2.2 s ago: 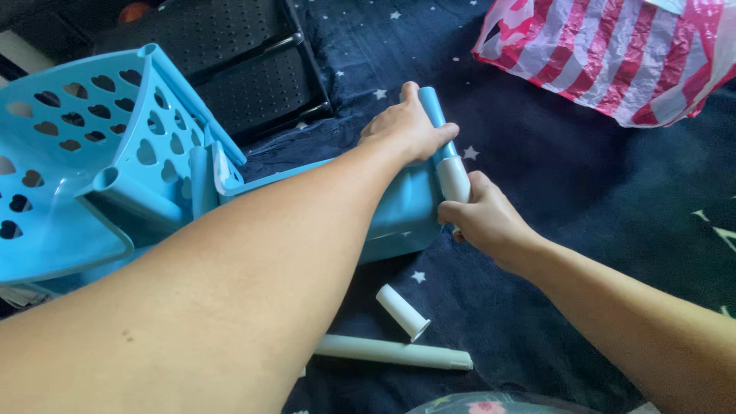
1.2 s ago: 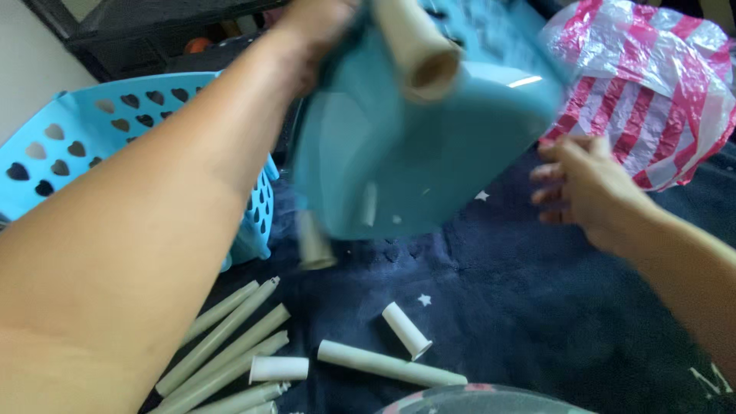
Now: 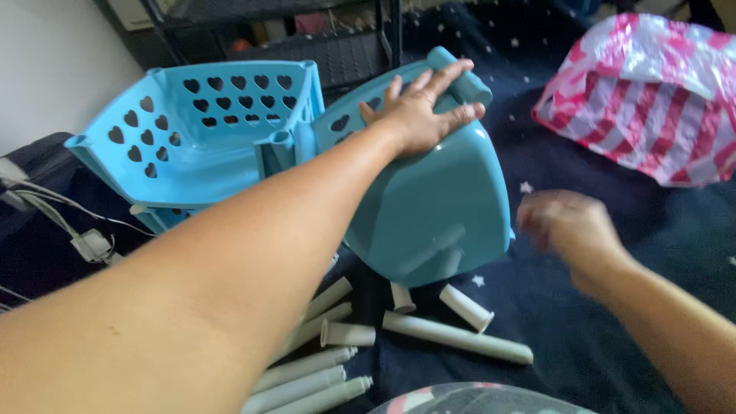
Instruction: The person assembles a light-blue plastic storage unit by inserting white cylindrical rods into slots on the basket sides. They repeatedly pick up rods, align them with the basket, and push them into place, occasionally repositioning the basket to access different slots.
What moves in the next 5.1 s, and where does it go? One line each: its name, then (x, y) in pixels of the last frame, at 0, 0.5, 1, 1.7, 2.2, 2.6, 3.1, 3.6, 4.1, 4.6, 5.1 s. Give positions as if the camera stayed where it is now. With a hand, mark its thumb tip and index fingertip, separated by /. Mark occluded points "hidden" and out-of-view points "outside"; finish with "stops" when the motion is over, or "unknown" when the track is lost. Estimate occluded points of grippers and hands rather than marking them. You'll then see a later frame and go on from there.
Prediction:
light-blue plastic basket: (420, 190) (430, 191) (444, 180) (479, 177) (473, 175) (470, 176) (471, 177) (473, 171) stops
short white flanged tube: (466, 307) (473, 305) (566, 198) (592, 141) (597, 135) (592, 134) (604, 130) (598, 121) (596, 124) stops
left hand: (482, 115)/(465, 65) (482, 123)/(466, 69) (524, 129)/(515, 76) (548, 121)/(530, 47) (542, 85)/(488, 70) (544, 89)/(489, 75) (543, 89)/(487, 74) (547, 83)/(491, 71) (543, 82)/(487, 70) (552, 84)/(496, 70) (544, 83)/(489, 68)
right hand: (533, 205)/(519, 201) (485, 331)/(490, 308) (583, 211)/(577, 218) (591, 153)/(581, 169) (611, 130)/(578, 156) (598, 130)/(592, 156) (616, 121)/(576, 137) (580, 132)/(602, 121) (609, 117)/(574, 137) (577, 133)/(599, 133) (602, 119)/(578, 144)

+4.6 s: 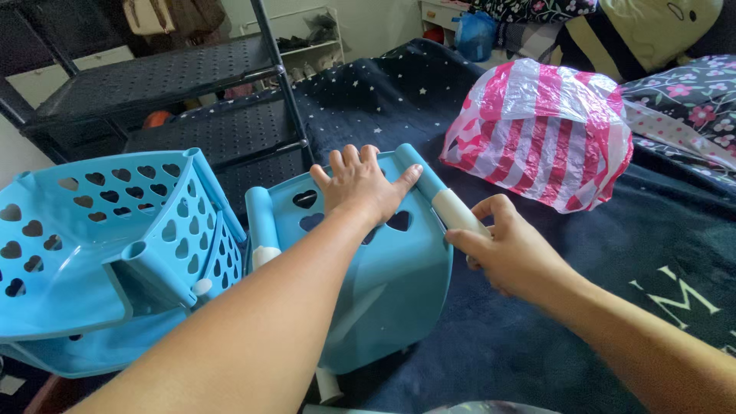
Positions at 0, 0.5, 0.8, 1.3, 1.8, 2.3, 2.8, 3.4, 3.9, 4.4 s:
right hand: (442, 228)/(471, 219) (465, 209)/(450, 235) (471, 204)/(455, 236) (447, 223)/(470, 213) (468, 210)/(448, 234) (440, 230)/(469, 231) (463, 208)/(443, 237) (454, 217)/(455, 243) (475, 211)/(460, 246) (438, 238)/(467, 211)

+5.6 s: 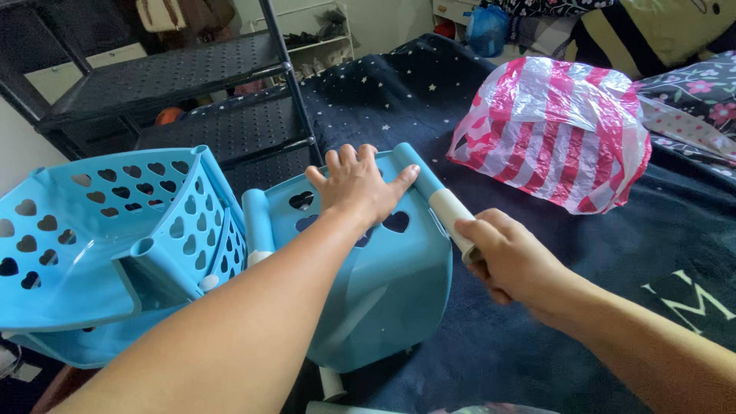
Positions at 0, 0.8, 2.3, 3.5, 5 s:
light-blue plastic basket: (362, 262) (360, 265) (361, 266) (344, 286) (333, 292)
short white flanged tube: (260, 258) (260, 258) (260, 258) outside hidden
short white flanged tube: (455, 221) (458, 223) (495, 255) (483, 249) (455, 275)
left hand: (413, 173)/(367, 155) (415, 172)/(367, 156) (415, 173)/(367, 160) (260, 163)/(255, 160) (436, 225)/(374, 198)
right hand: (459, 218)/(460, 244) (477, 213)/(466, 239) (524, 257)/(488, 273) (484, 263)/(485, 266) (453, 274)/(452, 299)

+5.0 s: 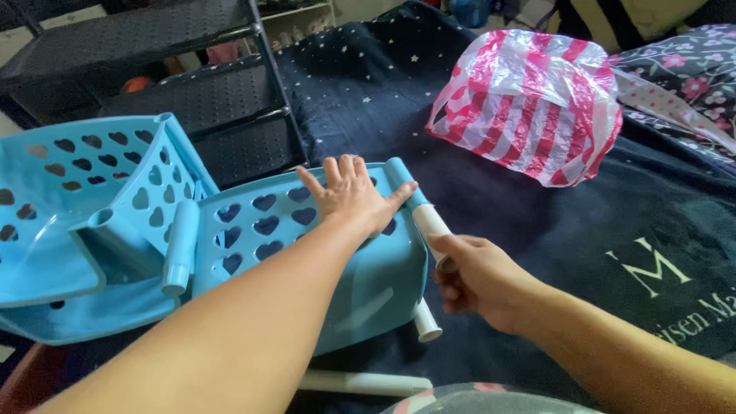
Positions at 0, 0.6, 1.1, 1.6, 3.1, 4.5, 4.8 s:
right hand: (432, 233)/(431, 258) (434, 243)/(452, 253) (447, 231)/(429, 255) (439, 238)/(439, 255) (420, 241)/(438, 227) (433, 225)/(429, 255) (416, 253)/(448, 236)

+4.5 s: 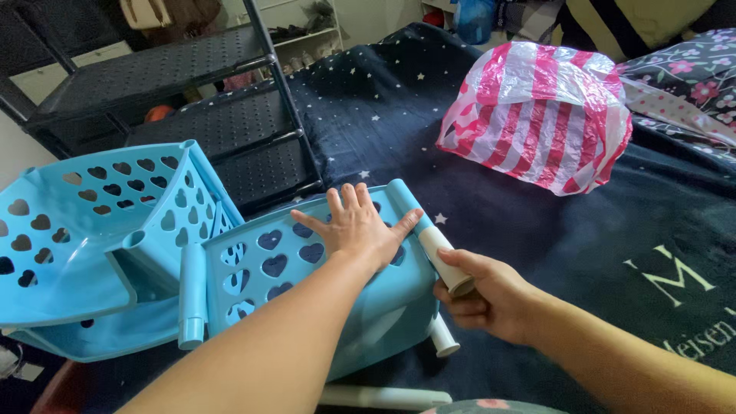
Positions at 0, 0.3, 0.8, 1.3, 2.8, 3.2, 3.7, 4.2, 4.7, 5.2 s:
light-blue plastic basket: (325, 278) (326, 277) (326, 280) (324, 274) (330, 273) (329, 275) (333, 271) (356, 257) (364, 252) (380, 258)
short white flanged tube: hidden hidden hidden hidden hidden hidden hidden (315, 407) (310, 390) (289, 382)
short white flanged tube: (445, 260) (442, 254) (449, 260) (443, 247) (446, 238) (439, 239) (445, 231) (457, 182) (440, 188) (468, 216)
left hand: (422, 215)/(359, 189) (424, 215)/(358, 183) (422, 218)/(359, 192) (423, 213)/(358, 183) (417, 204)/(356, 185) (421, 205)/(359, 182) (419, 199)/(358, 183) (254, 250)/(209, 227) (280, 250)/(234, 235) (292, 235)/(256, 207)
right hand: (441, 246)/(439, 276) (425, 275)/(457, 255) (442, 248)/(440, 276) (439, 266)/(462, 254) (452, 225)/(435, 246) (428, 257)/(455, 231) (453, 224)/(438, 244) (469, 178)/(455, 192) (497, 208)/(494, 211) (349, 402)/(350, 402)

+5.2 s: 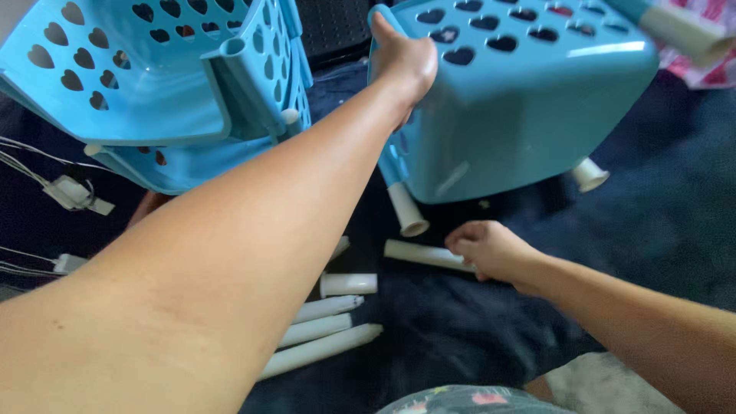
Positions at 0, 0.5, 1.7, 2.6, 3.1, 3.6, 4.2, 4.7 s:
light-blue plastic basket: (517, 98) (509, 120) (469, 106) (483, 59) (496, 60) (508, 58) (506, 59) (501, 56)
short white flanged tube: (406, 209) (417, 215) (421, 240) (465, 207) (467, 215) stops
short white flanged tube: (688, 32) hidden hidden outside outside outside stops
short white flanged tube: (348, 284) (348, 284) (371, 297) (566, 138) (516, 150) (502, 152) (488, 159) (488, 160)
left hand: (419, 54)/(373, 18) (434, 57)/(376, 23) (383, 83)/(312, 72) (421, 76)/(337, 85) (446, 93)/(375, 94) (458, 91)/(384, 90) (456, 92)/(381, 93) (447, 92)/(380, 94)
right hand: (452, 243)/(446, 246) (423, 223)/(419, 238) (383, 318)/(380, 290) (612, 83)/(565, 129) (495, 169)/(501, 153) (498, 168)/(513, 124) (498, 140)/(506, 166) (524, 156)/(494, 184)

